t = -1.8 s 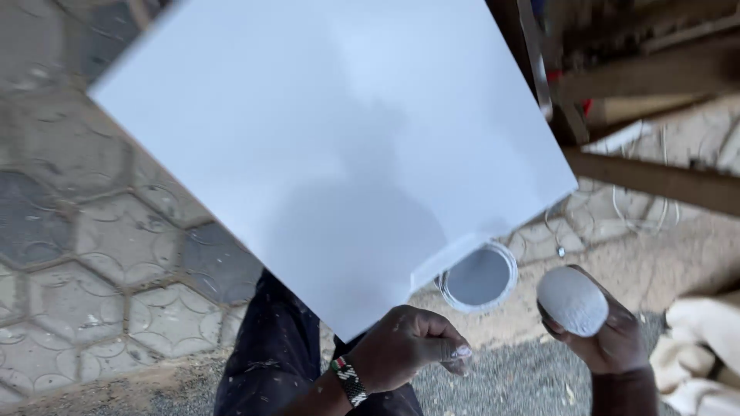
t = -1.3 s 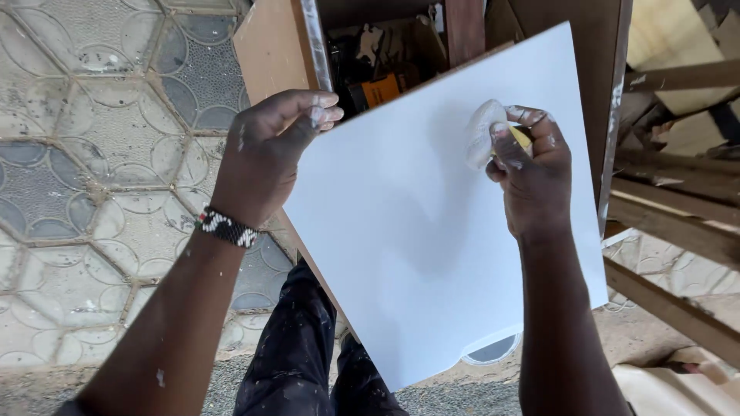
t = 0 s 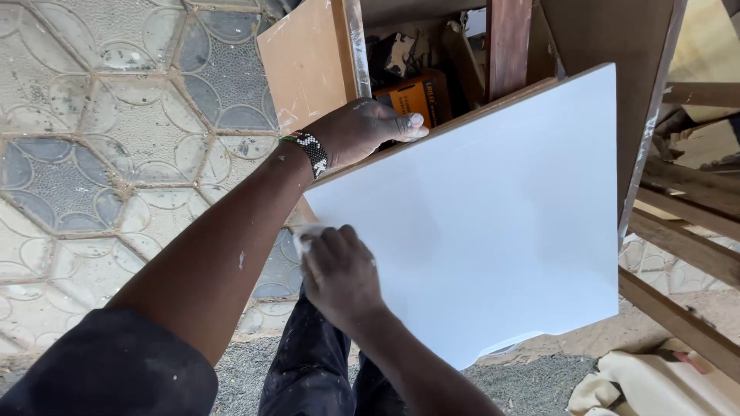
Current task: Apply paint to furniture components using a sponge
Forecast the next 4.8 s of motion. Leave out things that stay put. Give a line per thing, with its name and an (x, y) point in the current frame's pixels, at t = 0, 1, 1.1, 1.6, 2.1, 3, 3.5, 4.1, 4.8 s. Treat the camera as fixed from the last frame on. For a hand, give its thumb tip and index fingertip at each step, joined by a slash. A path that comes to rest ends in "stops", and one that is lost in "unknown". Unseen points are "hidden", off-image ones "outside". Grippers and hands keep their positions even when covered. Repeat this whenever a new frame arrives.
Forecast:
paint-soaked yellow sponge: (309, 239) (593, 117) (626, 104) (543, 131) (307, 220) (412, 161) (667, 120) (512, 375) (479, 310)
left hand: (419, 123)/(419, 138) (413, 122)/(413, 130) (412, 121)/(411, 128) (414, 105)/(412, 128) (411, 108)/(410, 125) (406, 89)/(404, 124) (404, 95)/(399, 131) outside (475, 372)/(465, 353)
right hand: (316, 253)/(322, 246) (564, 120)/(585, 122) (609, 93)/(620, 100) (518, 144)/(532, 138) (310, 237)/(314, 231) (419, 168)/(431, 170) (697, 118)/(695, 122) (525, 377)/(525, 372) (475, 313)/(477, 312)

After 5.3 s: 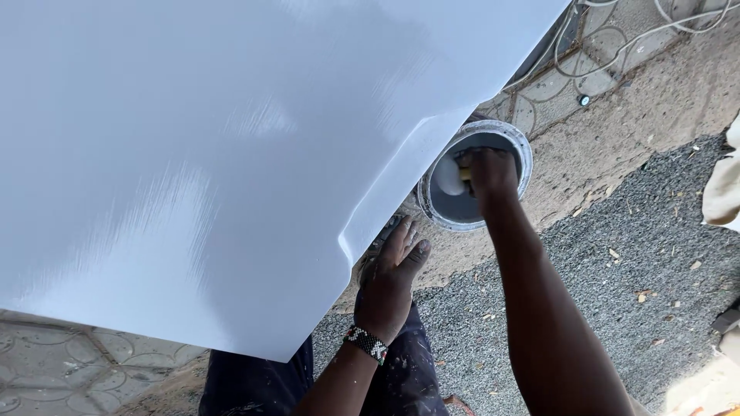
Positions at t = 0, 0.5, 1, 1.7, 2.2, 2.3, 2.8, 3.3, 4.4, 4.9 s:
paint-soaked yellow sponge: (453, 174) (459, 195) (464, 163) (457, 182) (460, 211) (466, 207) (501, 208) (424, 279) (483, 230) (468, 175)
left hand: (432, 240)/(416, 220) (423, 229)/(420, 213) (415, 225)/(414, 210) (414, 224)/(413, 211) (412, 226)/(412, 212) (411, 227)/(411, 213) (399, 225)/(415, 208) (400, 239)/(399, 223) (403, 230)/(413, 222) (416, 219)/(408, 207)
right hand: (477, 154)/(468, 160) (465, 177)/(459, 182) (459, 172)/(464, 163) (467, 165)/(466, 172) (463, 192)/(456, 192) (467, 186)/(459, 186) (502, 206)/(512, 188) (418, 268)/(432, 260) (499, 218)/(504, 202) (461, 178)/(470, 164)

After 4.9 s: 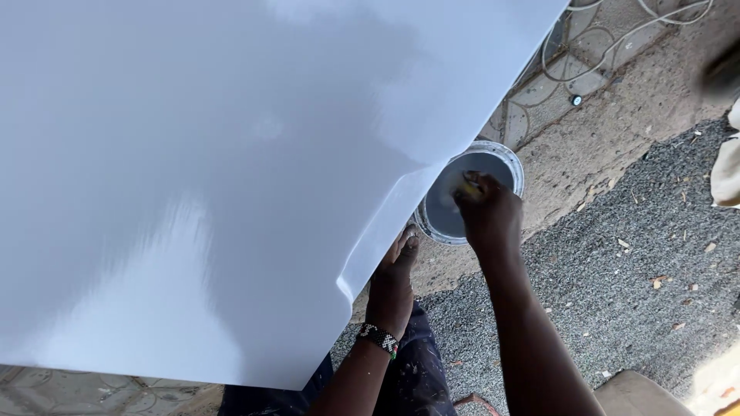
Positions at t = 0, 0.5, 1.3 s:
paint-soaked yellow sponge: (462, 188) (460, 171) (455, 214)
right hand: (456, 191)/(464, 177) (460, 168)/(457, 173) (455, 196)/(449, 197)

